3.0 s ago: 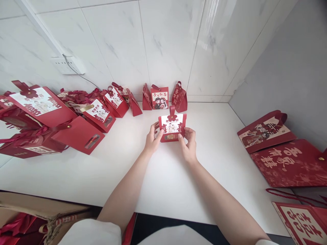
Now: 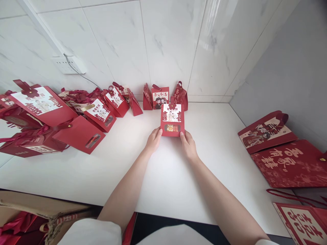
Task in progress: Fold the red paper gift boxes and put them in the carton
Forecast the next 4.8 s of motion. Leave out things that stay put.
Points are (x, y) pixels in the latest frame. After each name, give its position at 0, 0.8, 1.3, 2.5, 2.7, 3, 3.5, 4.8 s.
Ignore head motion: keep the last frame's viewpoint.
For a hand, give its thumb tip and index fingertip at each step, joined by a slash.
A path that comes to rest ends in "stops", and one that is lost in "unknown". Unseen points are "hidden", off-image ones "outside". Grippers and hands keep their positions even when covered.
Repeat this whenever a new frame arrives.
red gift box with white picture panel and window: (173, 120) (173, 120) (173, 120) (173, 120) (173, 120) (173, 127) (172, 125) (160, 113)
left hand: (162, 129)/(165, 126) (162, 130)/(166, 127) (160, 129)/(165, 128) (161, 130)/(167, 127) (163, 130)/(167, 126) (162, 130)/(167, 125) (163, 131)/(162, 122) (145, 126)/(164, 126)

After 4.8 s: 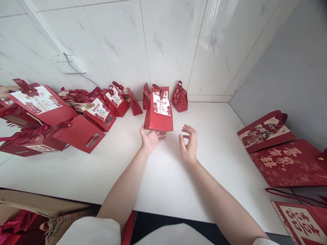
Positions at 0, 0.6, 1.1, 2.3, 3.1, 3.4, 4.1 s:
red gift box with white picture panel and window: (159, 112) (152, 115) (151, 114) (173, 119) (164, 126) (165, 125) (169, 127)
left hand: (144, 125)/(164, 125) (143, 125)/(158, 126) (142, 125)/(157, 128) (173, 141)/(161, 119) (156, 125)/(161, 125) (157, 125)/(160, 124) (158, 126)/(161, 121)
right hand: (181, 136)/(183, 128) (180, 135)/(181, 129) (180, 135)/(181, 129) (176, 136)/(177, 130) (177, 137)/(174, 144) (182, 134)/(185, 130) (180, 135)/(181, 129)

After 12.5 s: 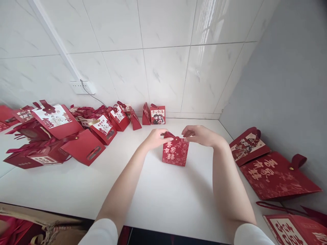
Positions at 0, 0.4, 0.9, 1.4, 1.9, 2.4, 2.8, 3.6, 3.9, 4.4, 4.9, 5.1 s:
left hand: (173, 139)/(172, 137) (175, 140)/(172, 143) (173, 142)/(176, 143) (171, 141)/(174, 142) (172, 141)/(174, 142) (174, 141)/(175, 145) (174, 142)/(175, 145) (175, 143)/(174, 145) (175, 143)/(174, 146) (173, 140)/(172, 141) (171, 136)/(171, 137) (169, 134)/(170, 129)
right hand: (186, 139)/(184, 137) (182, 141)/(180, 144) (183, 140)/(181, 144) (184, 141)/(182, 145) (184, 143)/(182, 143) (182, 142)/(181, 145) (182, 141)/(182, 146) (186, 147)/(177, 139) (184, 144)/(177, 139) (180, 139)/(179, 142) (178, 136)/(179, 139) (177, 135)/(181, 140)

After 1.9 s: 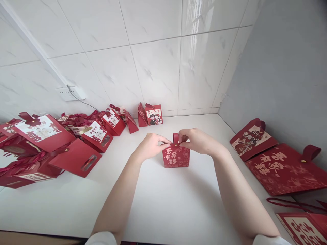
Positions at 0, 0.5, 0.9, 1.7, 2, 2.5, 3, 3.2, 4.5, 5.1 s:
red floral gift box with gold characters: (176, 154) (176, 155) (176, 155) (176, 155) (176, 156) (175, 153) (172, 149) (174, 147) (170, 152) (170, 152)
left hand: (170, 144)/(172, 145) (173, 144)/(174, 147) (173, 145)/(175, 148) (174, 146)/(173, 147) (174, 146)/(173, 148) (171, 142)/(171, 143) (169, 138)/(169, 138) (167, 136)/(167, 130) (169, 135)/(166, 143) (168, 134)/(167, 141)
right hand: (184, 144)/(182, 144) (182, 144)/(180, 147) (181, 143)/(182, 148) (186, 149)/(175, 141) (183, 146)/(176, 141) (179, 140)/(178, 144) (177, 137)/(178, 140) (176, 136)/(180, 141) (175, 139)/(171, 139) (174, 140)/(166, 142)

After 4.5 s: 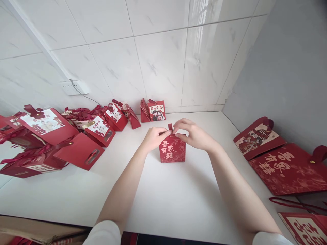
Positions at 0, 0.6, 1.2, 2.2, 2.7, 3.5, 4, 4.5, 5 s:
left hand: (172, 132)/(168, 139) (171, 130)/(169, 137) (172, 137)/(170, 141) (169, 131)/(168, 136) (169, 130)/(168, 134) (171, 135)/(169, 139) (172, 135)/(169, 139) (171, 136)/(170, 140) (169, 138)/(169, 141)

